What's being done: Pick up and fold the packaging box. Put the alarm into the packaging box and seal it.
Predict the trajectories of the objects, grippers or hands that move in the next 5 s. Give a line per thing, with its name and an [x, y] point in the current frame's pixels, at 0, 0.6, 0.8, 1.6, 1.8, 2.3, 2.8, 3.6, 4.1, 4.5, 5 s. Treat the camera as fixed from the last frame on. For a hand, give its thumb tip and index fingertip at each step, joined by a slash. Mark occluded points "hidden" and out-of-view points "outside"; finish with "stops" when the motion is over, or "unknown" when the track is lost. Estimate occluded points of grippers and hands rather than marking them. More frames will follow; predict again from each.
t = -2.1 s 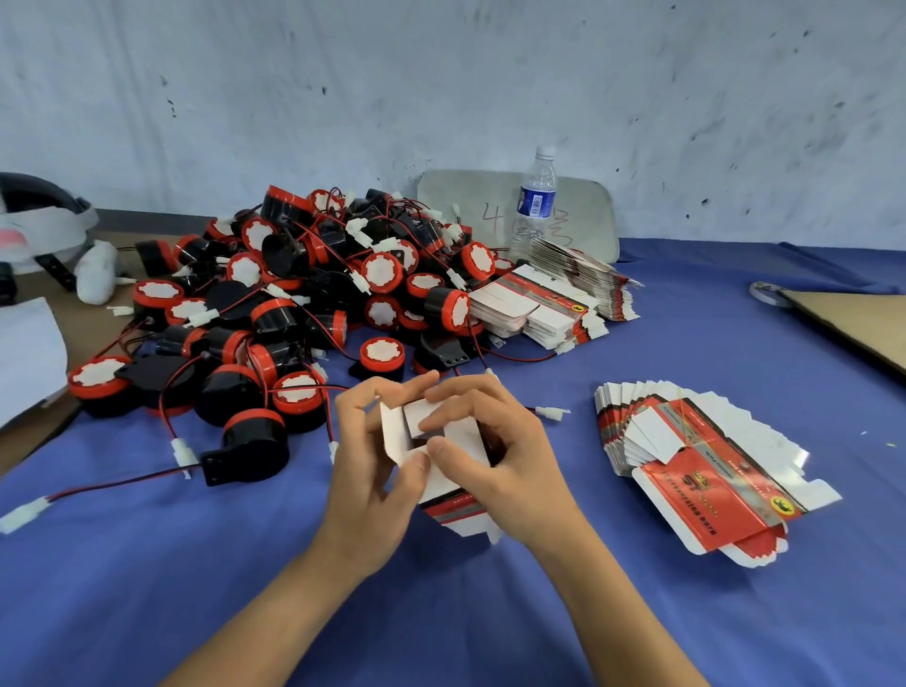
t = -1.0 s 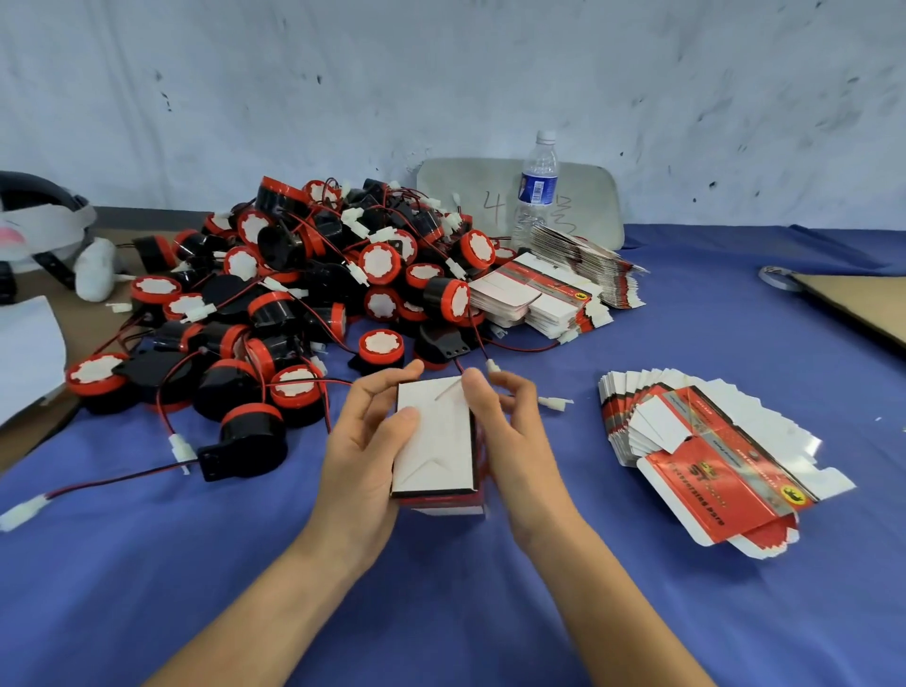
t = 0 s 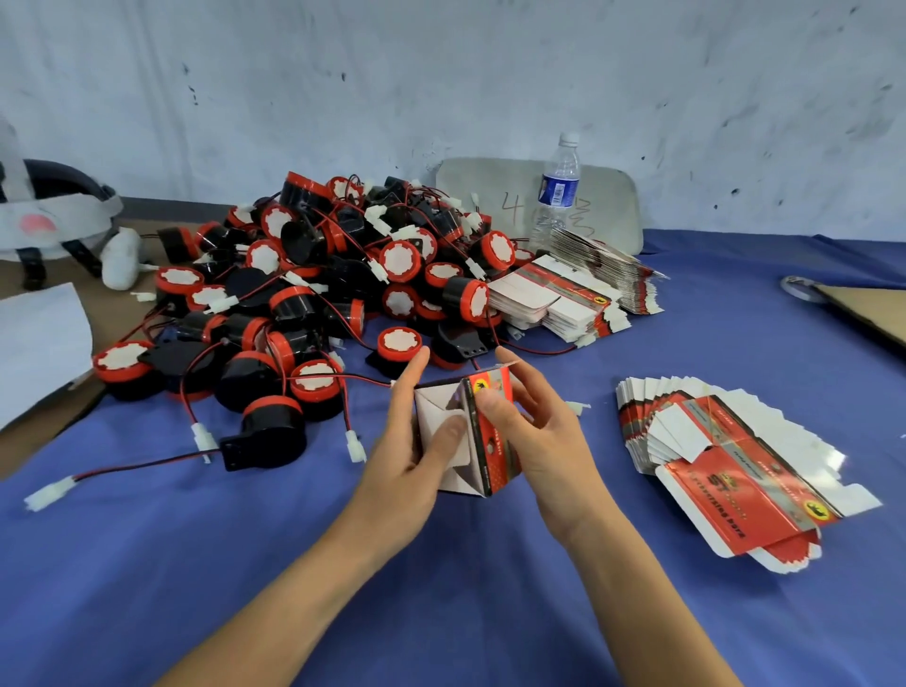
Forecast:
red and black wired alarm: [248, 380] [248, 380] [248, 380] [248, 380] [248, 380] [274, 349] [433, 383] [373, 390] [387, 394] [425, 420] [434, 425]
left hand: [460, 418]/[434, 343] [452, 410]/[404, 330] [480, 415]/[432, 343] [379, 398]/[386, 352] [335, 419]/[347, 376] [269, 323]/[287, 288] [519, 496]/[583, 451] [412, 388]/[366, 327] [443, 402]/[394, 337] [483, 440]/[439, 359] [467, 424]/[427, 347]
right hand: [465, 396]/[487, 347] [500, 387]/[464, 369] [499, 385]/[470, 399] [478, 404]/[486, 381] [487, 396]/[506, 350] [532, 373]/[550, 345] [471, 408]/[454, 402] [462, 415]/[450, 352] [536, 362]/[524, 358] [477, 405]/[455, 393] [427, 473]/[424, 351]

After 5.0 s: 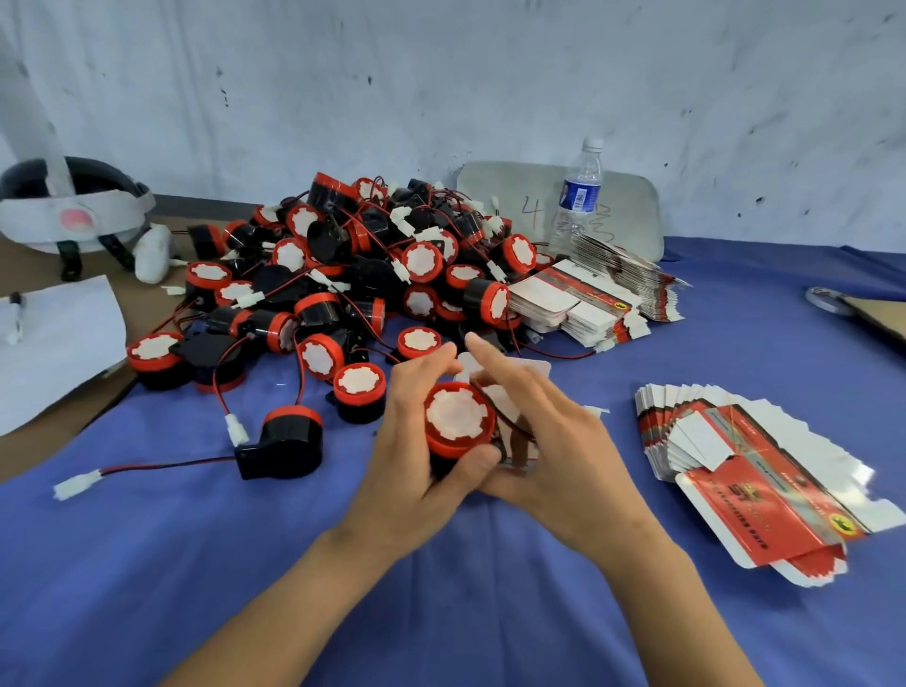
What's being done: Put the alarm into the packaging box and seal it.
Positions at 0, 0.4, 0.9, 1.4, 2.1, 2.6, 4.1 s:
red and white packaging box: [507, 425] [507, 425] [486, 428] [488, 430] [490, 419] [505, 418] [496, 409]
red and black wired alarm: [459, 422] [510, 392] [495, 409] [486, 437] [484, 428] hidden hidden
left hand: [492, 421]/[453, 346] [446, 432]/[433, 337] [509, 467]/[449, 347] [505, 461]/[474, 447] [527, 495]/[514, 430] [503, 495]/[514, 422] [475, 448]/[522, 383]
right hand: [450, 468]/[452, 349] [478, 426]/[504, 343] [483, 443]/[486, 368] [506, 438]/[475, 426] [533, 433]/[522, 389] [556, 454]/[542, 415] [527, 403]/[519, 411]

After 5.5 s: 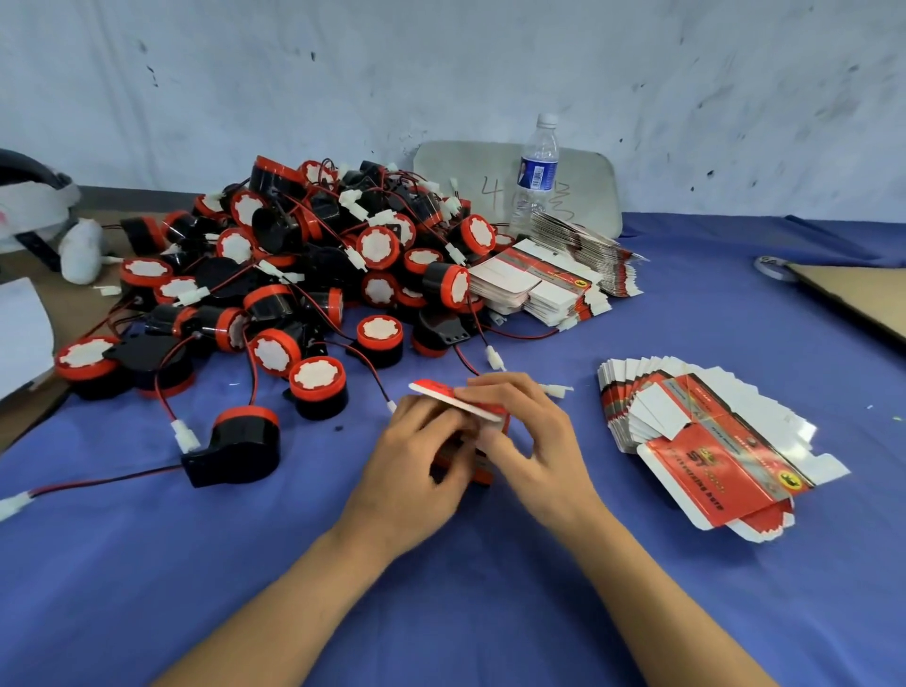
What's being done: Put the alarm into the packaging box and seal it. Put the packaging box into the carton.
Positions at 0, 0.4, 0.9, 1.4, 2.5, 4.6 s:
red and white packaging box: [463, 429] [477, 437] [469, 429] [462, 430] [452, 411] hidden
left hand: [468, 442]/[487, 420] [495, 460]/[488, 451] [458, 429]/[440, 399] [436, 410]/[446, 398] [423, 402]/[440, 398] [415, 411]/[428, 360]
right hand: [474, 424]/[452, 394] [478, 395]/[469, 379] [465, 423]/[460, 399] [465, 419]/[455, 403] [448, 423]/[431, 390] outside

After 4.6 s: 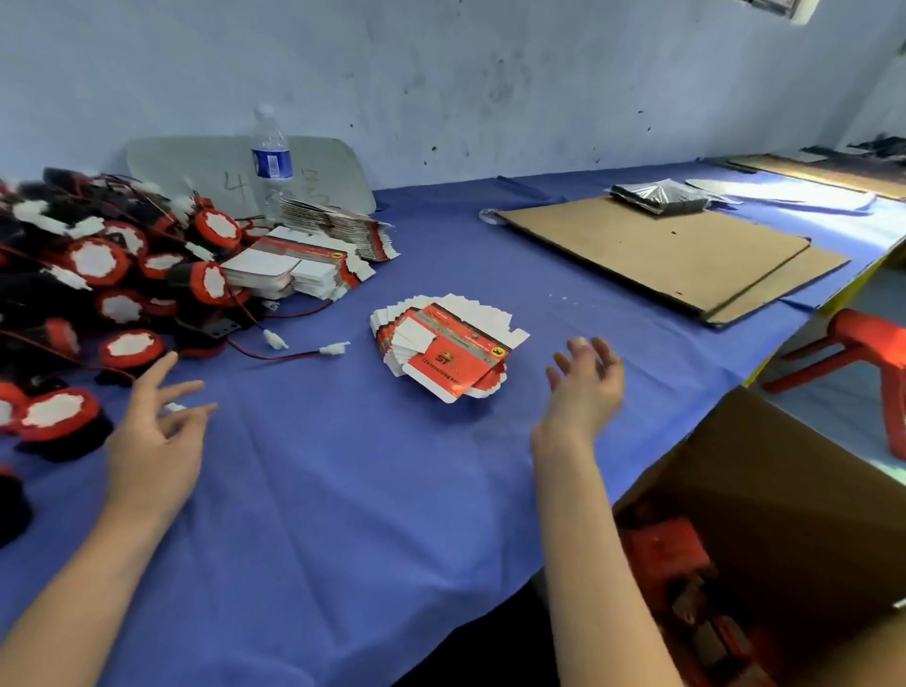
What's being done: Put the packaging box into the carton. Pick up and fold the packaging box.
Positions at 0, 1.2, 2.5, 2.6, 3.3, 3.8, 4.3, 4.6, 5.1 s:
red and white packaging box: [456, 347] [551, 308] [194, 395] [197, 394] [199, 375] [186, 386] [212, 378] [221, 380] [214, 406]
left hand: [195, 408]/[184, 352] [198, 407]/[180, 355] [156, 373]/[231, 354] [154, 374]/[226, 354] [191, 382]/[71, 330] [173, 365]/[18, 339] [204, 385]/[120, 328] [232, 401]/[146, 336] [245, 412]/[207, 375]
right hand: [565, 331]/[574, 325] [603, 325]/[601, 321] [165, 481]/[180, 325] [173, 482]/[181, 330] [220, 380]/[203, 359] [208, 383]/[200, 360] [188, 388]/[218, 317] [218, 350]/[218, 287] [205, 376]/[190, 349]

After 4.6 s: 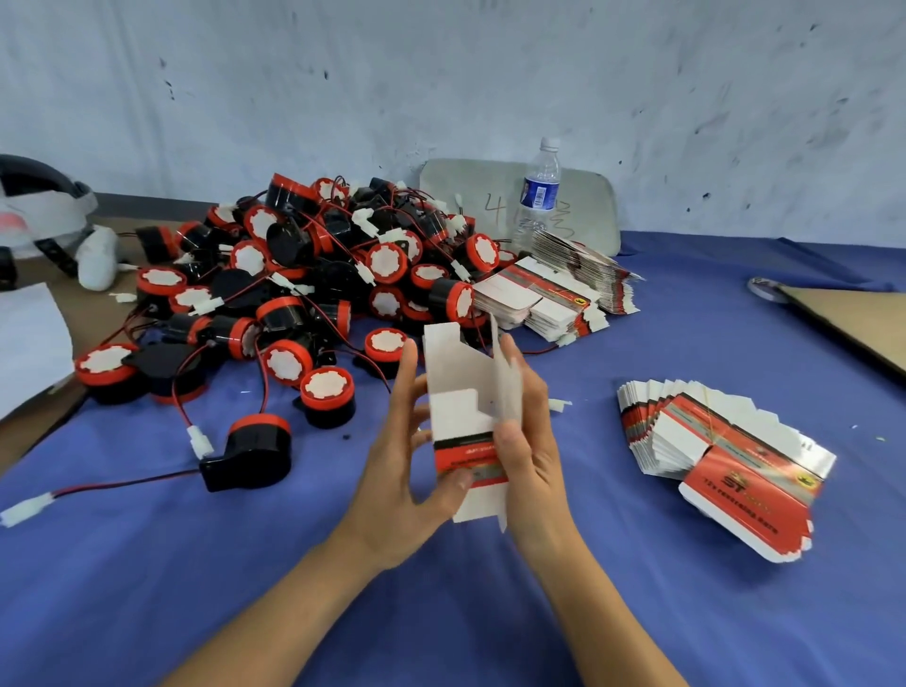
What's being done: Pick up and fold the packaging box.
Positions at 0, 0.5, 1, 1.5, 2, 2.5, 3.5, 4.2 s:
red and white packaging box: [470, 428] [450, 444] [453, 448] [467, 455] [466, 458] [454, 461] stops
left hand: [470, 450]/[416, 354] [475, 462]/[445, 401] [488, 447]/[462, 395] [495, 483]/[457, 405] [473, 433]/[442, 356] [414, 429]/[423, 400] [437, 447]/[448, 388] [453, 445]/[460, 412]
right hand: [490, 409]/[501, 335] [461, 422]/[451, 384] [466, 416]/[451, 390] [481, 429]/[435, 422] [459, 423]/[441, 420] [453, 430]/[454, 380] [450, 447]/[439, 421] [454, 436]/[442, 420]

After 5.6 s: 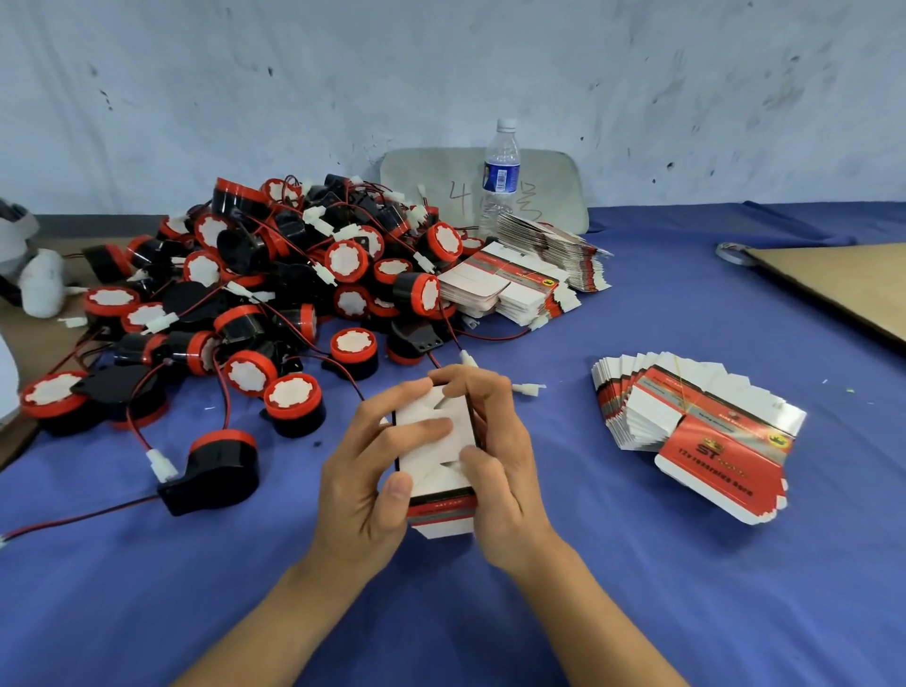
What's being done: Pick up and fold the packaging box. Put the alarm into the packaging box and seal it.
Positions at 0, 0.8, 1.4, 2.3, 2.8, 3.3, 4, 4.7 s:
red and white packaging box: [436, 456] [470, 434] [426, 438] [388, 535] [393, 465] [352, 452] stops
red and black wired alarm: [294, 404] [294, 404] [294, 404] [304, 401] [337, 397] [410, 458] [396, 464] [411, 434]
left hand: [408, 439]/[447, 412] [379, 409]/[405, 407] [390, 403]/[423, 375] [328, 382]/[308, 362] [363, 401]/[324, 337] [432, 466]/[443, 378] [408, 472]/[428, 375] [394, 429]/[337, 324]
right hand: [459, 436]/[439, 388] [542, 360]/[486, 368] [487, 401]/[460, 413] [378, 525]/[365, 452] [442, 424]/[470, 460] [494, 368]/[485, 347] [444, 428]/[419, 399] [400, 468]/[416, 400]

